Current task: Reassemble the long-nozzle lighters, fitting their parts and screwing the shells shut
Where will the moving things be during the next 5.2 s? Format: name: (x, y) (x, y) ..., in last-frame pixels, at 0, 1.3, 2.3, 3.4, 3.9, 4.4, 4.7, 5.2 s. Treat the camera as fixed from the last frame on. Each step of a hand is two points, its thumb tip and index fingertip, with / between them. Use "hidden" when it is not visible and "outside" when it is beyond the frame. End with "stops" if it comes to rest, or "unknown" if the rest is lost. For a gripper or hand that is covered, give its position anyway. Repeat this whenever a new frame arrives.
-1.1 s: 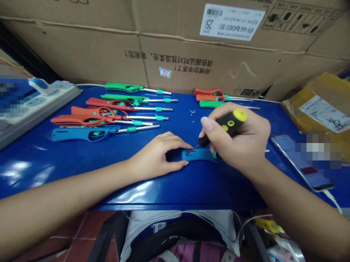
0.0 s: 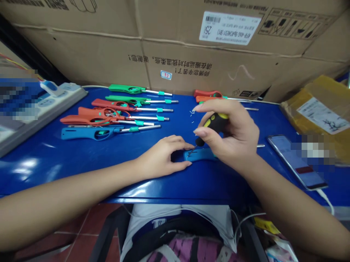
black and yellow screwdriver: (211, 127) (215, 131) (212, 132) (206, 142) (215, 120) (210, 123) (210, 124) (207, 122)
blue long-nozzle lighter: (208, 154) (214, 150) (211, 151) (245, 138) (200, 151) (202, 152) (202, 153) (198, 155)
left hand: (191, 163)/(196, 151) (193, 162)/(197, 154) (193, 162)/(196, 152) (186, 159)/(192, 155) (191, 159)/(194, 153) (192, 160)/(193, 154) stops
right hand: (196, 132)/(196, 115) (229, 124)/(201, 100) (213, 128)/(202, 108) (195, 153)/(190, 130) (221, 124)/(196, 104) (222, 128)/(199, 105) (212, 132)/(198, 106) (212, 133)/(200, 104)

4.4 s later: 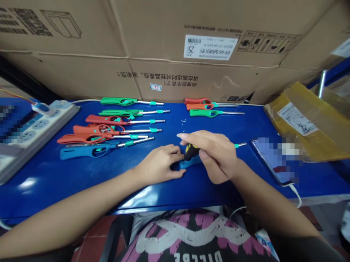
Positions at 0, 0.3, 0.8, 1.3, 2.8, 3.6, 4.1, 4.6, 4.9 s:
blue long-nozzle lighter: (192, 161) (192, 161) (190, 164) (192, 161) (189, 163) (187, 164) (188, 163) (199, 159) (187, 163)
right hand: (202, 153)/(180, 140) (194, 155)/(180, 138) (194, 157)/(181, 137) (201, 152)/(180, 141) (185, 156)/(183, 144) (191, 161)/(175, 148) (193, 155)/(177, 152) (185, 160)/(176, 152) (190, 158)/(173, 145)

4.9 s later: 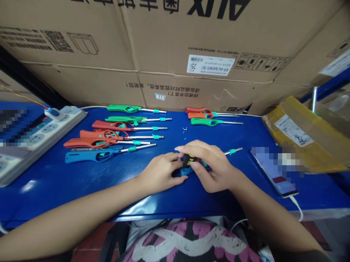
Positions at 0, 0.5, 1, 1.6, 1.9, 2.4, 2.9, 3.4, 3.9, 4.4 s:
black and yellow screwdriver: (188, 160) (190, 165) (191, 163) (188, 163) (187, 168) (188, 169) (188, 163) (186, 165) (188, 165) (185, 167)
blue long-nozzle lighter: (188, 170) (186, 173) (187, 173) (187, 172) (230, 152) (184, 173) (186, 171) (185, 173) stops
right hand: (193, 165)/(177, 152) (187, 168)/(179, 161) (182, 168)/(180, 159) (190, 165)/(177, 154) (181, 172)/(179, 162) (184, 175)/(180, 164) (190, 169)/(176, 156) (189, 173)/(176, 163) (191, 168)/(180, 162) (185, 170)/(176, 163)

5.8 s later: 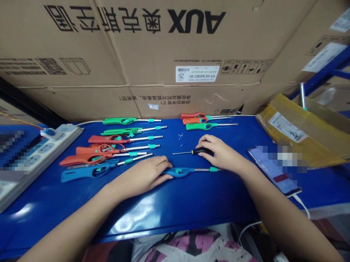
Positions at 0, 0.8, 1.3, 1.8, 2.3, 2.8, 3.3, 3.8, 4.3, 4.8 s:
blue long-nozzle lighter: (182, 172) (181, 160) (178, 165) (179, 163) (183, 154) (183, 168) (198, 125) (198, 119) (203, 121) (203, 121)
blue long-nozzle lighter: (98, 171) (98, 171) (98, 171) (98, 171) (98, 171) (98, 171) (108, 166) (116, 177) (175, 179) (178, 174)
blue lighter shell half: hidden hidden hidden hidden hidden hidden hidden hidden (147, 179) (171, 180)
left hand: (172, 177)/(173, 170) (172, 161)/(167, 169) (173, 161)/(168, 177) (173, 164)/(171, 171) (168, 155)/(167, 164) (176, 175)/(182, 161) (119, 167)/(126, 162) (141, 173)/(146, 174) (194, 181)/(196, 178) (163, 187)/(170, 168)
right hand: (200, 153)/(195, 151) (195, 162)/(192, 163) (190, 166)/(191, 167) (190, 164)/(189, 165) (194, 156)/(193, 152) (185, 177)/(178, 160) (200, 127)/(198, 123) (197, 122)/(198, 116) (188, 132)/(181, 124) (186, 182)/(183, 169)

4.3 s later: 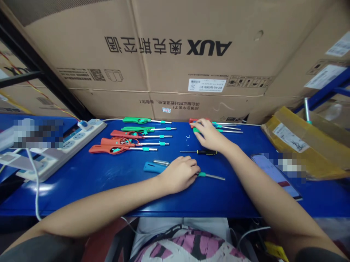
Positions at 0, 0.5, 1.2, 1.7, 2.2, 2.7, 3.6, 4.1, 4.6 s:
blue long-nozzle lighter: (180, 171) (184, 166) (186, 164) (186, 164) (186, 164) (187, 161) stops
blue lighter shell half: (157, 168) (178, 171) (181, 158) (182, 161) (185, 179) (186, 174) stops
left hand: (197, 176)/(199, 174) (169, 177)/(176, 163) (174, 156)/(175, 155) (172, 156)/(174, 156) (171, 176)/(175, 178) (173, 166)/(177, 161) (173, 160)/(174, 159) (176, 164)/(178, 161) (174, 168)/(177, 166)
right hand: (195, 133)/(189, 126) (190, 174)/(188, 164) (193, 155)/(200, 163) (196, 161)/(198, 164) (196, 179)/(209, 178) (204, 166)/(204, 165) (194, 162)/(193, 161) (190, 164)/(191, 167) (195, 161)/(195, 165)

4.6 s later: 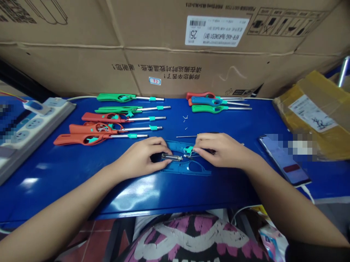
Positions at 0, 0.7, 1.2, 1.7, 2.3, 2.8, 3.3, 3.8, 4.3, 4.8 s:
blue long-nozzle lighter: (186, 154) (192, 154) (194, 154) (195, 154) (190, 148) (190, 154) (192, 157) stops
blue lighter shell half: (186, 168) (186, 168) (186, 168) (185, 170) (183, 166) (179, 162) stops
left hand: (170, 160)/(173, 156) (171, 158)/(177, 149) (170, 158)/(177, 151) (175, 173)/(180, 153) (173, 172)/(173, 162) (171, 168)/(171, 158) (170, 166)/(170, 156) (171, 165)/(172, 157) (171, 165)/(173, 157) (173, 165)/(177, 158)
right hand: (196, 150)/(196, 154) (198, 143)/(200, 146) (203, 147)/(207, 149) (216, 156)/(217, 155) (205, 149)/(207, 149) (205, 160)/(208, 158) (206, 162)/(209, 161) (206, 159)/(209, 164) (203, 160)/(207, 161) (199, 149)/(202, 153)

